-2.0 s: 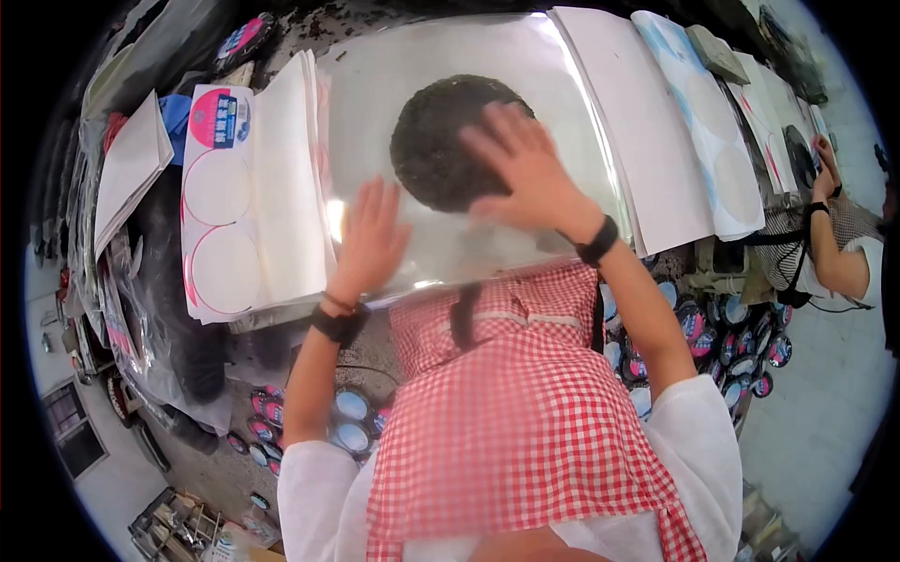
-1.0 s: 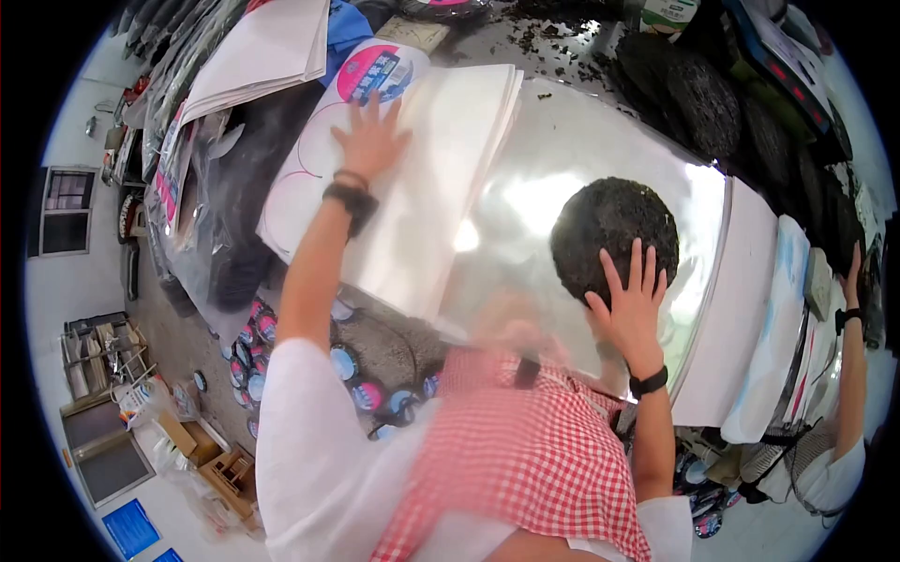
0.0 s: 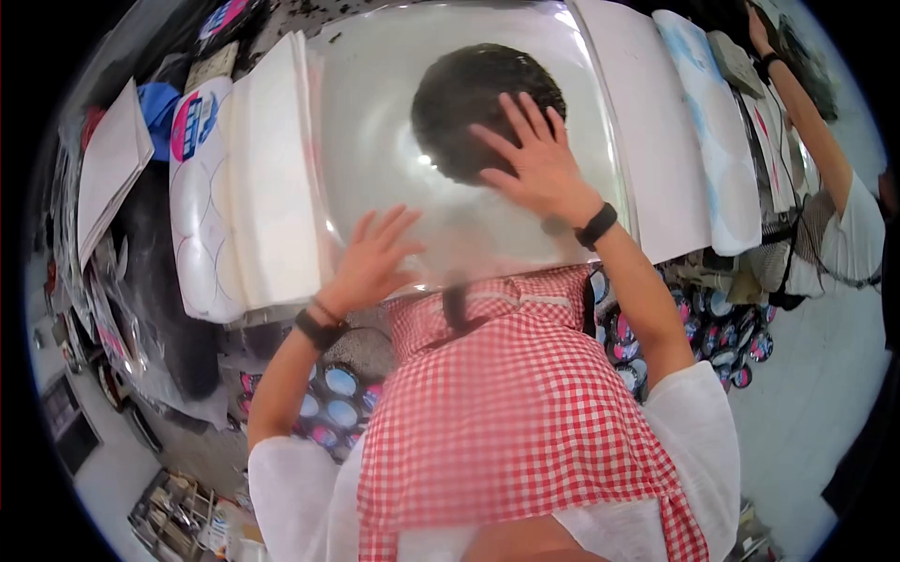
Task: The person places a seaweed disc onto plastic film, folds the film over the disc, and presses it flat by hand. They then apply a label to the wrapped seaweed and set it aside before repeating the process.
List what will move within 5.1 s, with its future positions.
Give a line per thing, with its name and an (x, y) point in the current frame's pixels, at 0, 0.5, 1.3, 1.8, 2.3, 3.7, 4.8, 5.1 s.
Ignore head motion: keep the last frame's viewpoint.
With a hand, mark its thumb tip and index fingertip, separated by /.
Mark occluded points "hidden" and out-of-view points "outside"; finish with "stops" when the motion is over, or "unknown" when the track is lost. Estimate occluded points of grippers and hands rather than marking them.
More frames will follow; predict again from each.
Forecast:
clear plastic film sheet: (467, 138) (463, 135) (464, 144) (465, 142) (460, 138) (473, 114) (475, 129) (471, 141)
left hand: (417, 274)/(422, 246) (397, 251)/(388, 248) (400, 204)/(401, 199) (429, 149)/(425, 143) (276, 319)/(271, 301) (487, 116)/(484, 87) (509, 103)/(482, 64) (501, 117)/(483, 80)

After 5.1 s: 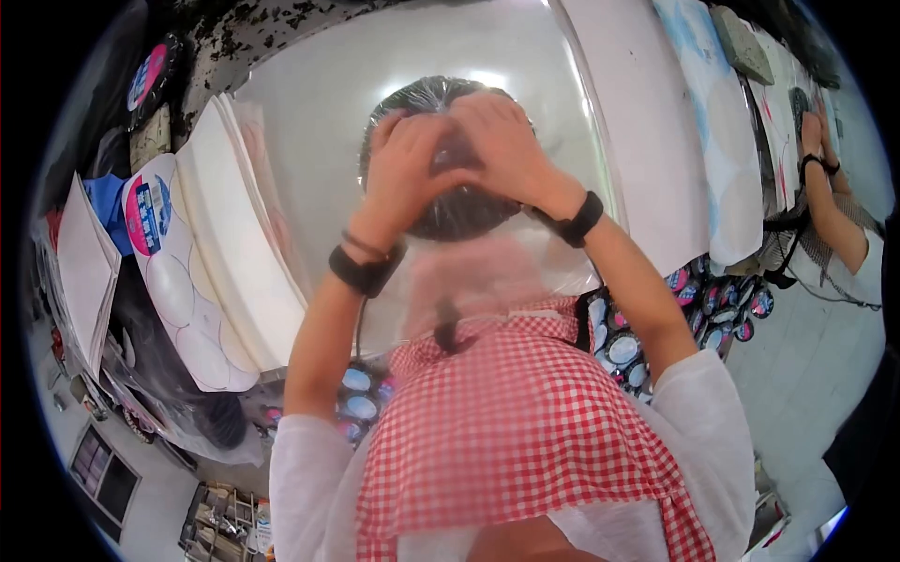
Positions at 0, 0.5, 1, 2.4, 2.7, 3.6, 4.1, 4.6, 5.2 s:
dark round seaweed disc: (446, 159) (444, 156) (460, 158) (458, 154) (454, 159) (445, 163) (443, 163) (471, 137) (438, 162)
clear plastic film sheet: (446, 155) (444, 156) (460, 158) (458, 154) (454, 159) (445, 163) (443, 163) (471, 137) (438, 162)
round light blue label: hidden hidden (721, 47) (716, 33) (683, 43) (444, 168) (434, 171) (426, 189) hidden
white backing sheet with pale circles: (717, 126) (717, 126) (730, 134) (734, 118) stops
left hand: (473, 173)/(445, 124) (458, 146)/(476, 114) (478, 148)/(475, 130) (475, 152)/(474, 132) (475, 146)/(458, 104) (452, 172)/(440, 135) (333, 195)/(322, 152) (401, 197)/(381, 161) (176, 209)/(171, 207)
right hand: (452, 156)/(453, 116) (473, 173)/(481, 111) (673, 103)/(688, 98) (682, 34)/(693, 33) (836, 129)/(834, 118) (452, 156)/(453, 103) (399, 173)/(391, 128) (488, 194)/(523, 120) (436, 213)/(422, 156)

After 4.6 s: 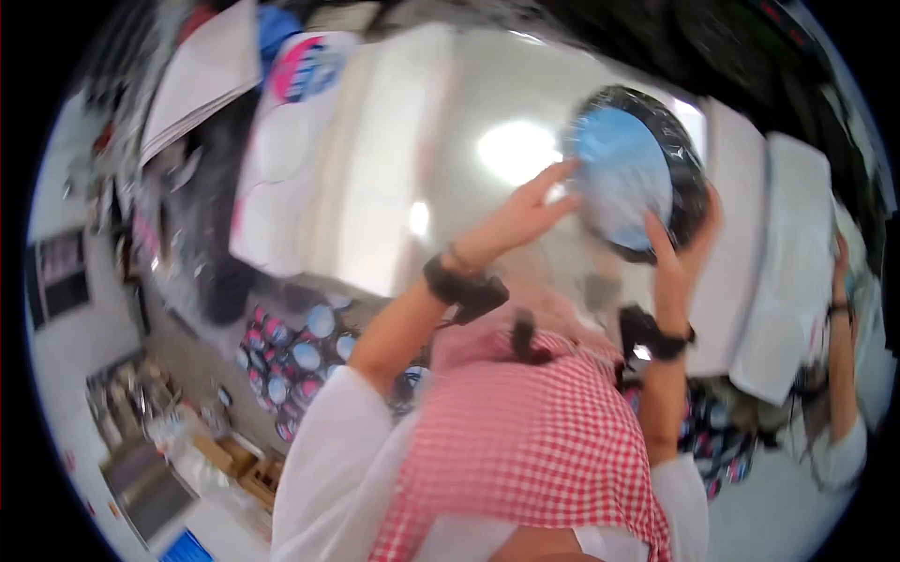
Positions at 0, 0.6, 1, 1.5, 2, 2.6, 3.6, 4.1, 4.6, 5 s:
dark round seaweed disc: (637, 173) (596, 181) (601, 186) (609, 194) (605, 186) hidden hidden hidden hidden hidden
dark round seaweed disc: hidden hidden hidden hidden hidden hidden (605, 233) (577, 196) (582, 194) (585, 192)
clear plastic film sheet: (637, 173) (596, 181) (601, 186) (609, 194) (605, 186) hidden hidden hidden hidden hidden
round pink and blue label: (308, 69) (310, 70) (310, 68) (102, 177) (617, 188) hidden hidden hidden hidden hidden
left hand: (559, 188)/(555, 155) (335, 84)/(333, 80) (330, 72)/(322, 71) (229, 179)/(211, 174) (592, 242)/(607, 212) (187, 262)/(171, 196) (574, 199)/(555, 169) (509, 241)/(522, 201) (477, 286)/(472, 279) (490, 281)/(488, 276)
right hand: (636, 213)/(677, 179) (573, 218)/(588, 169) (574, 220)/(590, 171) (644, 229)/(666, 197) (636, 230)/(654, 194) (722, 187)/(730, 147) (658, 242)/(658, 229) (557, 248)/(561, 208) unknown

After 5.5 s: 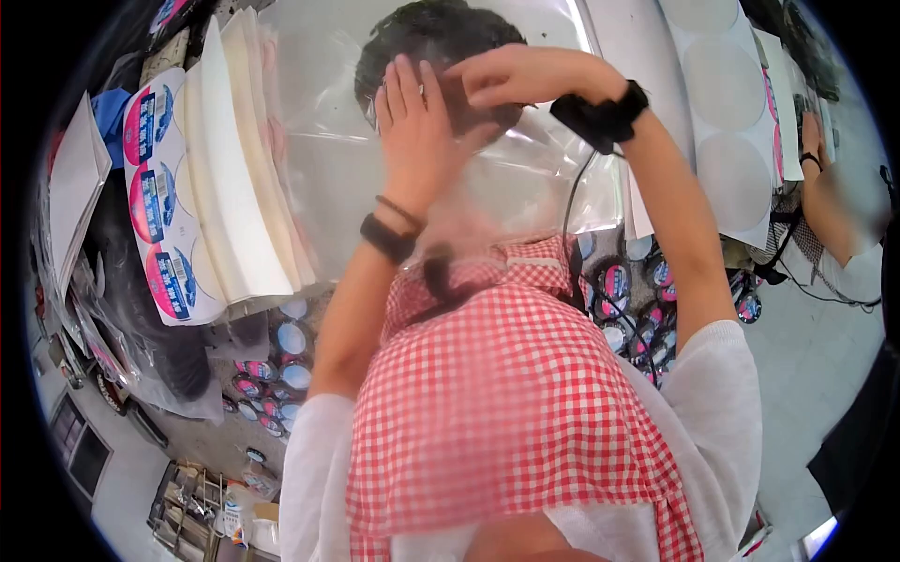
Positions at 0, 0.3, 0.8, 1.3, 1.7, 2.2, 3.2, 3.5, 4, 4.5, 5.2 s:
clear plastic film sheet: (443, 119) (445, 108) (431, 76) (433, 62) (432, 62) (436, 74) (418, 83) stops
white backing sheet with pale circles: (721, 84) (721, 84) (721, 84) (721, 84) (721, 84) hidden hidden hidden (719, 84) (715, 95) (634, 73)
left hand: (480, 114)/(434, 65) (438, 101)/(421, 61) (434, 101)/(413, 57) (427, 88)/(412, 67) (431, 79)/(406, 48) (453, 65)/(418, 20) (432, 64)/(452, 36) (460, 70)/(471, 42) (456, 69)/(472, 48) stops

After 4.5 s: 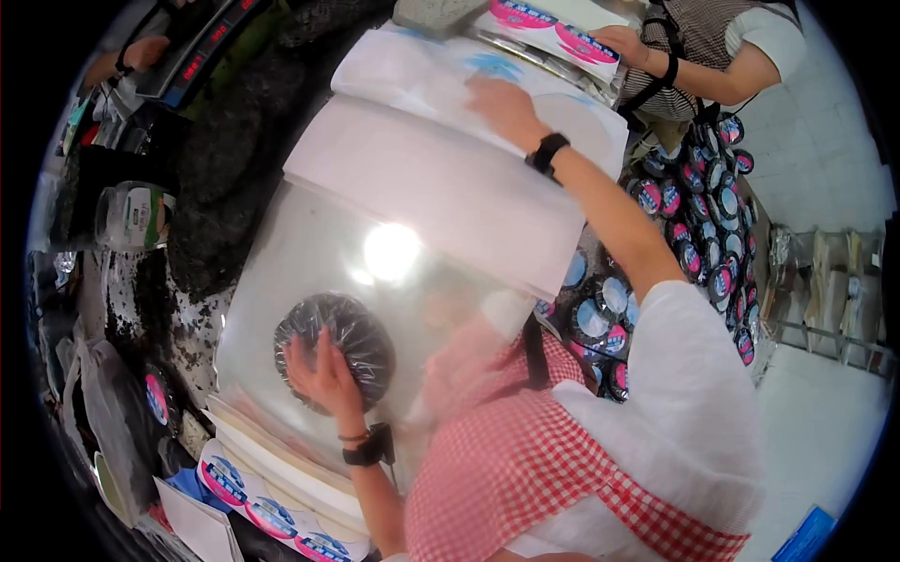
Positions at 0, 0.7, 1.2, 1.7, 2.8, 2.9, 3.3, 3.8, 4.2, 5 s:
gray stone block: (439, 13) (439, 13) (439, 13) (439, 13) (437, 3) (438, 2) (424, 8) stops
white backing sheet with pale circles: (485, 98) (432, 175) stops
right hand: (470, 105)/(472, 88) (429, 131)/(407, 110) (401, 119)/(403, 62) (414, 108)/(393, 73) (441, 7)/(474, 10) (442, 6)/(474, 9) (426, 12)/(458, 12) (410, 30)/(429, 15) (574, 173)/(584, 137) (579, 157)/(586, 148)

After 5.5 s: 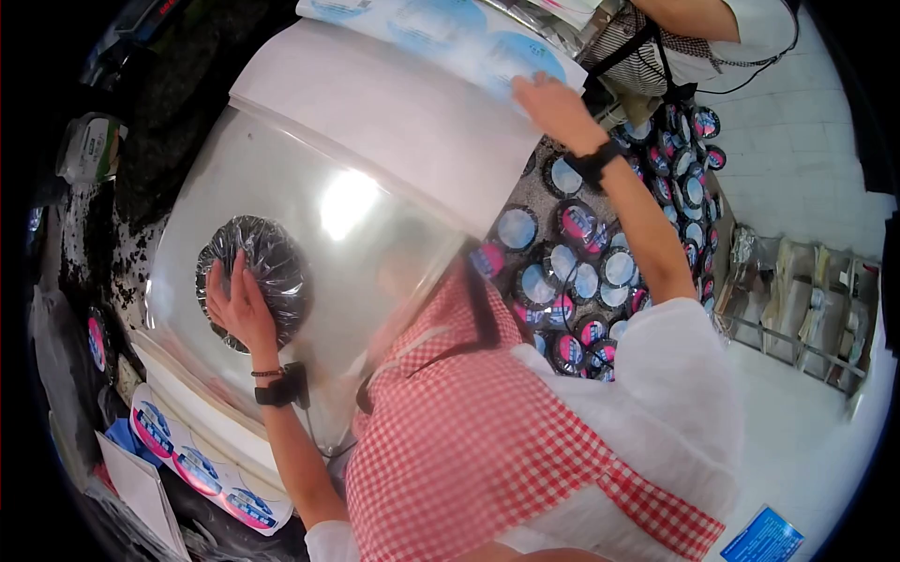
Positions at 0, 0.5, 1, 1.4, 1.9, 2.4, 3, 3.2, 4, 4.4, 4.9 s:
dark round seaweed disc: (255, 284) (245, 294) (255, 289) (242, 295) (244, 302) (203, 314) (244, 301) (247, 304) (254, 277) (252, 272) (246, 274)
clear plastic film sheet: (255, 284) (245, 294) (255, 289) (242, 295) (244, 302) (203, 314) (244, 301) (247, 304) (254, 277) (252, 272) (246, 274)
round light blue label: (525, 65) (445, 57) (241, 295) (243, 295) (240, 297) hidden hidden hidden hidden hidden hidden
round pink and blue label: (250, 507) (250, 507) (250, 507) (250, 507) (250, 507) (250, 507) (250, 507) (250, 501) outside (221, 292) (242, 275)
left hand: (246, 273)/(237, 254) (243, 278)/(212, 270) (276, 291)/(249, 284) (243, 301)/(218, 291) (207, 362)/(200, 339) (248, 400)/(215, 408) (256, 480)/(251, 478) (259, 491)/(253, 496) outside (252, 329)/(230, 305) (256, 273)/(224, 255)
right hand: (535, 90)/(539, 78) (429, 145)/(416, 116) (281, 301)/(246, 292) (226, 298)/(209, 271) (255, 349)/(221, 335) (257, 329)/(222, 346) (282, 323)/(237, 301) (281, 322)/(237, 302) (281, 257)/(256, 215) (276, 252)/(261, 214) (284, 240)/(265, 210)

